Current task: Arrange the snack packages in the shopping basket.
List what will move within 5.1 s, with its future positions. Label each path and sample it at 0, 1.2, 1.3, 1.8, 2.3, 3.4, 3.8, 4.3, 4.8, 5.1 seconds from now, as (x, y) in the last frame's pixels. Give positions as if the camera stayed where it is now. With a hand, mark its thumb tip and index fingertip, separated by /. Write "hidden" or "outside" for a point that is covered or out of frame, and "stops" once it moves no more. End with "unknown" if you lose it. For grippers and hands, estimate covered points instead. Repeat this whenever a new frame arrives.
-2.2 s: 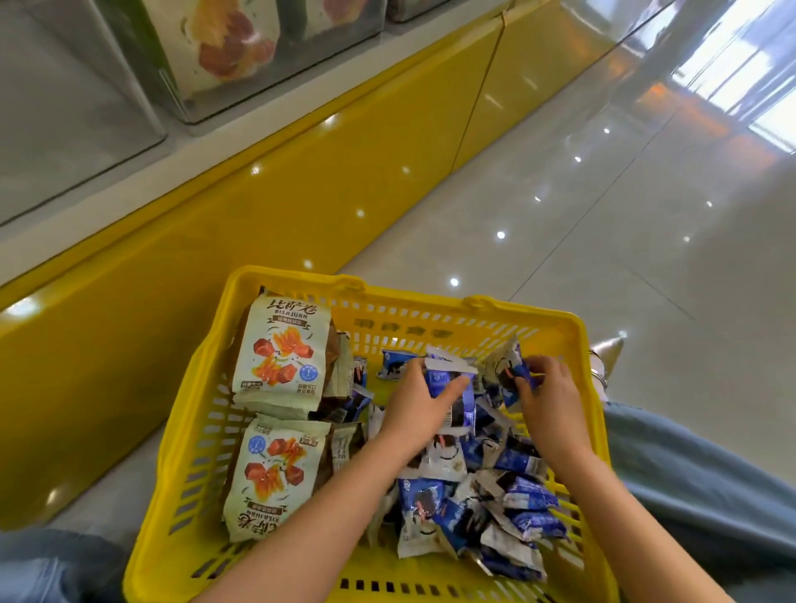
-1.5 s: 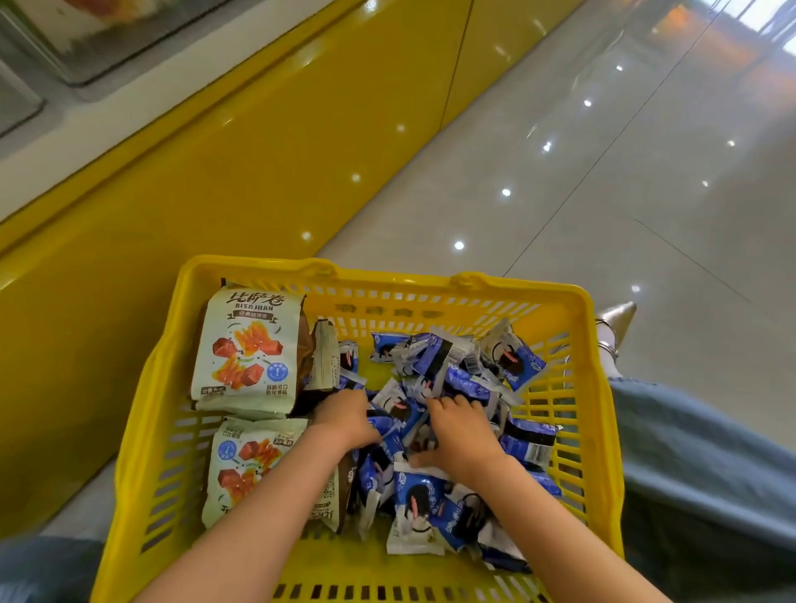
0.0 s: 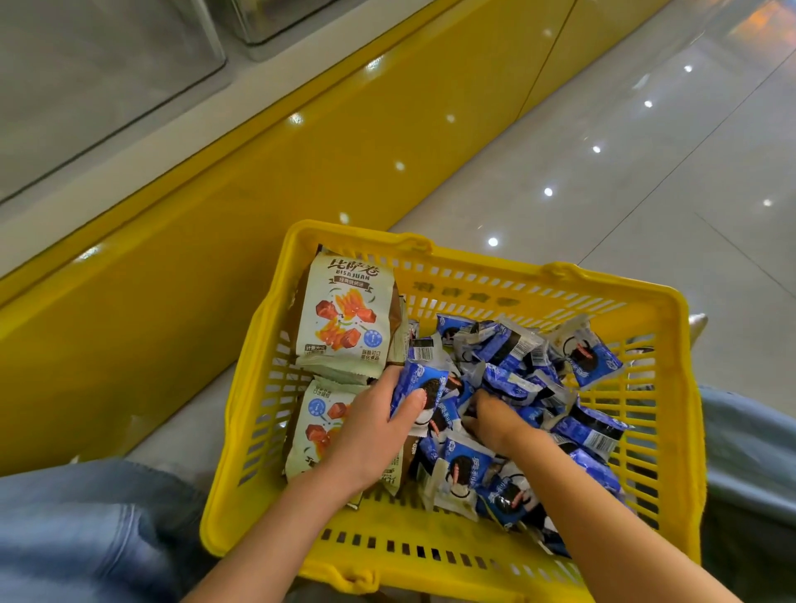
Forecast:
pale green and brown pizza roll bag: hidden hidden hidden (481, 502) (489, 476) (329, 353) (328, 367) (348, 304) (331, 296) (331, 296)
pale green and brown pizza roll bag: hidden (402, 445) (357, 433) (309, 453) stops
small blue cookie packet: (418, 395) (333, 391) (293, 391) (317, 427) (350, 426) (249, 380) (245, 359) (198, 378) (362, 428) (512, 385)
bunch of small blue cookie packets: (504, 429) (499, 438) (499, 438) (499, 438) (499, 438) (499, 438) (499, 438) (499, 438) (499, 438) (491, 442)
left hand: (423, 384)/(431, 382) (328, 387)/(346, 366) (282, 384)/(306, 369) (295, 405)/(320, 395) (330, 398)/(352, 380) (251, 367)/(262, 347) (276, 349)/(235, 339) (240, 362)/(191, 353) (346, 410)/(353, 363) (464, 418)/(460, 380)
right hand: (467, 419)/(472, 406) (438, 421)/(447, 440) (387, 439)/(393, 449) (444, 434)/(446, 407) (511, 438)/(499, 432) (401, 393)/(393, 394) (361, 356)/(341, 365) (361, 309)/(394, 302) (385, 396)/(375, 384) (514, 369)/(526, 380)

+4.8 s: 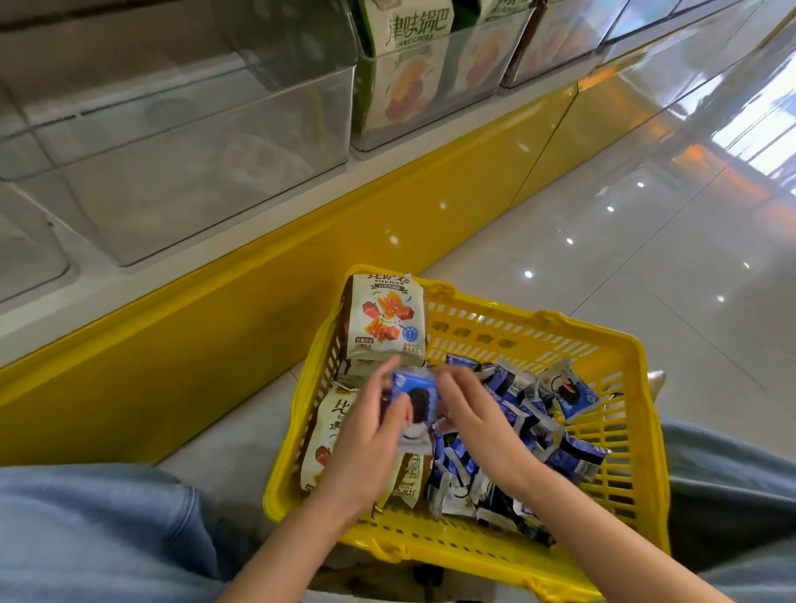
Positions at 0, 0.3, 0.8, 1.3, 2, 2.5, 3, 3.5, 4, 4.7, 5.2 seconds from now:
small blue cookie packet: (414, 404) (515, 399) (507, 404) hidden hidden hidden hidden hidden hidden hidden hidden
bunch of small blue cookie packets: (500, 448) (497, 452) (496, 452) (492, 453) (503, 439) (496, 437) (489, 449) (490, 465) stops
left hand: (404, 389)/(410, 356) (479, 421)/(474, 394) (465, 390)/(460, 366) (471, 399)/(446, 381) (523, 425)/(497, 391) (557, 524)/(551, 501) (454, 398)/(448, 376) (473, 426)/(468, 406) (482, 445)/(456, 417) (450, 388)/(410, 365) (459, 397)/(424, 380)
right hand: (434, 377)/(421, 377) (517, 385)/(525, 395) (508, 390)/(516, 376) (499, 425)/(500, 401) (510, 389)/(506, 385) (513, 470)/(509, 439) (504, 448)/(505, 420) (477, 435)/(484, 391) (494, 454)/(508, 431) (478, 420)/(478, 405) (486, 398)/(482, 366)

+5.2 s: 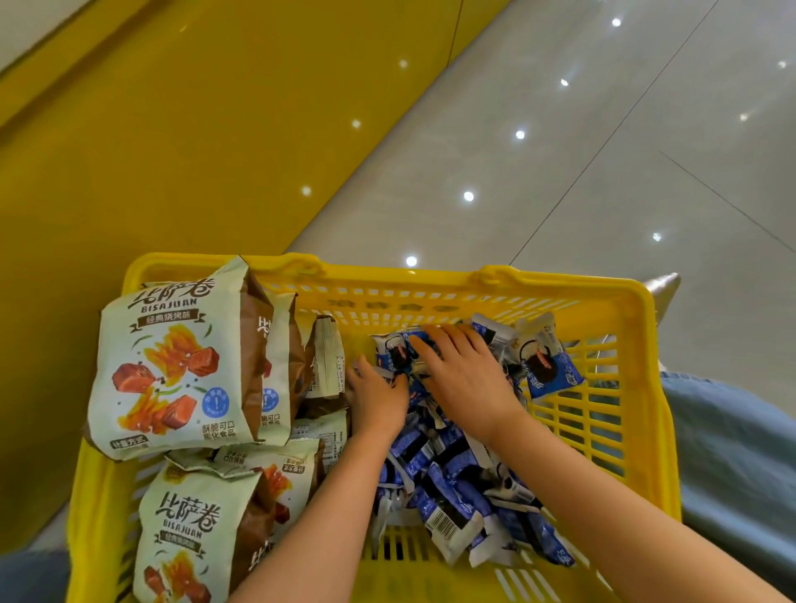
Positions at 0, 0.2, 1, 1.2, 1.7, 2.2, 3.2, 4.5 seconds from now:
bunch of small blue cookie packets: (454, 448) (456, 446) (457, 412) (459, 415) (457, 424) (456, 436) (458, 446) (458, 446)
left hand: (400, 372)/(356, 353) (409, 369)/(387, 344) (427, 477)/(392, 422) (437, 462)/(411, 419) (381, 449)/(394, 408) (421, 401)/(392, 369) (425, 371)/(423, 342) (401, 379)/(381, 341)
right hand: (429, 377)/(420, 332) (436, 358)/(435, 329) (441, 518)/(419, 451) (452, 504)/(446, 444) (393, 500)/(372, 450) (456, 437)/(481, 376) (457, 380)/(438, 352) (464, 370)/(446, 332)

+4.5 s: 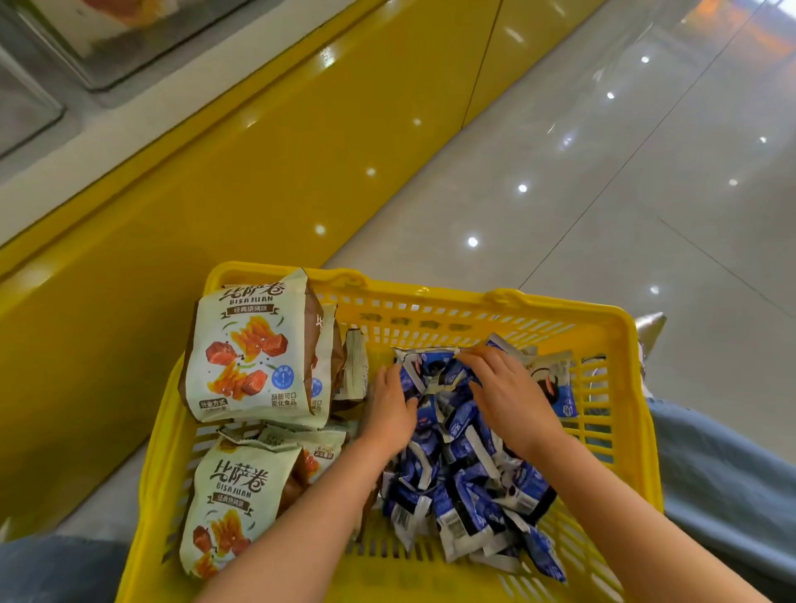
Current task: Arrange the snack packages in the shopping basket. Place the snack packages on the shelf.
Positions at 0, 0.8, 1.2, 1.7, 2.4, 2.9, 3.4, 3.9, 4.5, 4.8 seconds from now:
pale green and brown pizza roll bag: (250, 349) (250, 349) (252, 350) (230, 374) outside outside hidden hidden hidden hidden
pale green and brown pizza roll bag: (239, 504) (239, 504) (239, 504) (239, 504) (246, 516) (245, 522) outside hidden outside outside
left hand: (413, 390)/(396, 356) (366, 455)/(389, 450) (183, 441)/(178, 413) (139, 432)/(130, 387) outside outside unknown
right hand: (471, 381)/(455, 347) (392, 418)/(389, 402) (263, 360)/(314, 339) (250, 369)/(260, 383) (244, 520)/(289, 491) (223, 523)/(257, 504) unknown

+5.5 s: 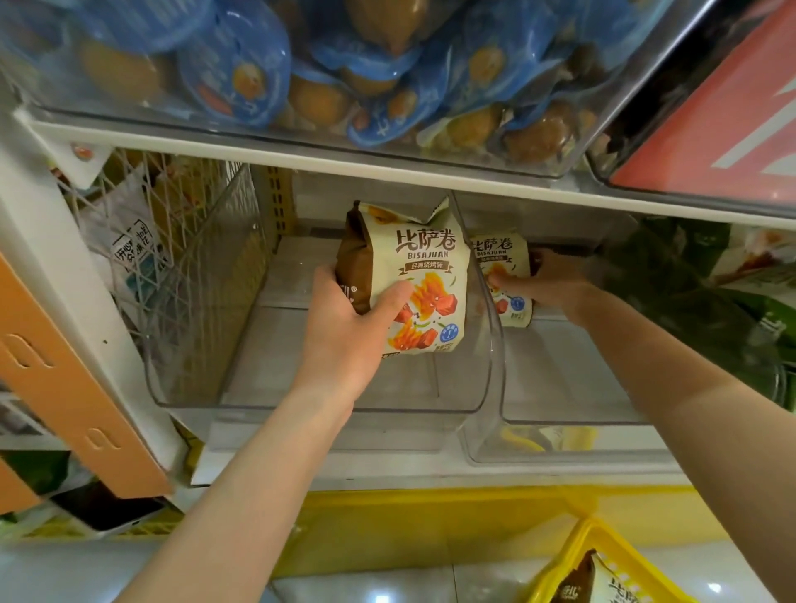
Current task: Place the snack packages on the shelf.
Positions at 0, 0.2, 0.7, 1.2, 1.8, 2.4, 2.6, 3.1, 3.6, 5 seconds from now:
pale green and brown pizza roll bag: (408, 279) (411, 279) (408, 279) (485, 358) (657, 306) (571, 269) (565, 269) (572, 263) stops
pale green and brown pizza roll bag: (502, 280) (506, 284) (501, 264) stops
pale green and brown pizza roll bag: (597, 582) (597, 582) (597, 582) (597, 582) (597, 582) (597, 582) (597, 582) (597, 582) (597, 582) outside
left hand: (406, 276)/(370, 255) (411, 276)/(375, 260) (407, 275)/(371, 259) (467, 324)/(448, 309) (528, 334)/(524, 325) (521, 334)/(509, 342) (521, 332)/(509, 339) (524, 343)/(514, 335) (599, 575)/(601, 554) outside
right hand: (484, 281)/(503, 267) (485, 290)/(501, 274) (492, 276)/(511, 262) (593, 277)/(515, 292) (661, 293)/(689, 277) (574, 270)/(594, 244) (577, 260)/(587, 257) (624, 290)/(614, 282) outside outside

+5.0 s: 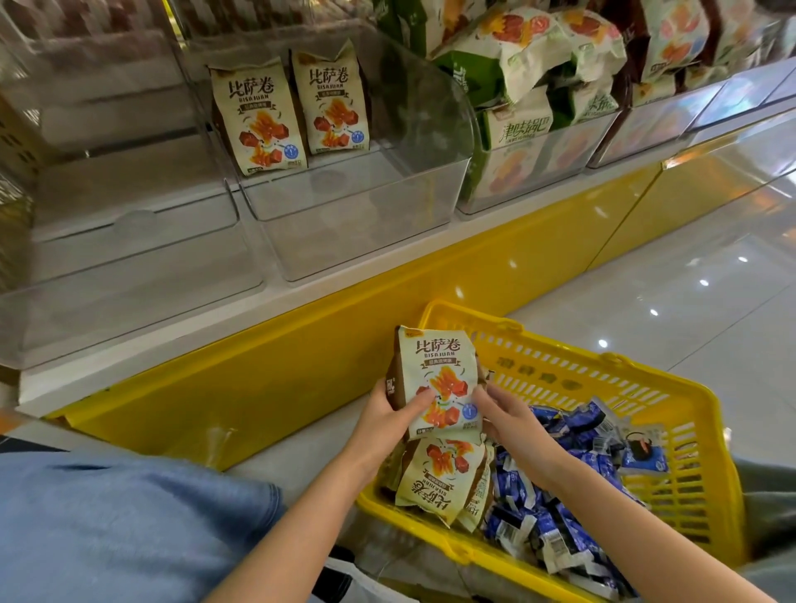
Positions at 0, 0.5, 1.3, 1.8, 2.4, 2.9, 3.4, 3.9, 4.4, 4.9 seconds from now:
pale green and brown pizza roll bag: (437, 379) (423, 365) (358, 213) (185, 148) (132, 140) (127, 152) (128, 148) (144, 145) (248, 154) (416, 94)
pale green and brown pizza roll bag: (440, 474) (435, 467) (489, 193) (361, 96) (305, 158) (298, 151) (279, 134) (287, 129) (266, 123) (235, 113)
left hand: (437, 389)/(420, 372) (420, 382)/(403, 365) (329, 239)/(308, 195) (131, 150)/(107, 126) (69, 130)/(32, 119) (51, 137)/(27, 127) (69, 135)/(32, 131) (92, 140)/(53, 128) (158, 167)/(139, 126) (243, 145)/(248, 113)
right hand: (470, 387)/(455, 386) (443, 460)/(465, 451) (502, 217)/(513, 195) (396, 54)/(414, 68) (307, 138)/(316, 86) (285, 118)/(308, 74) (274, 126)/(256, 76) (282, 134)/(298, 91) (227, 94)/(244, 79) (383, 52)/(413, 41)

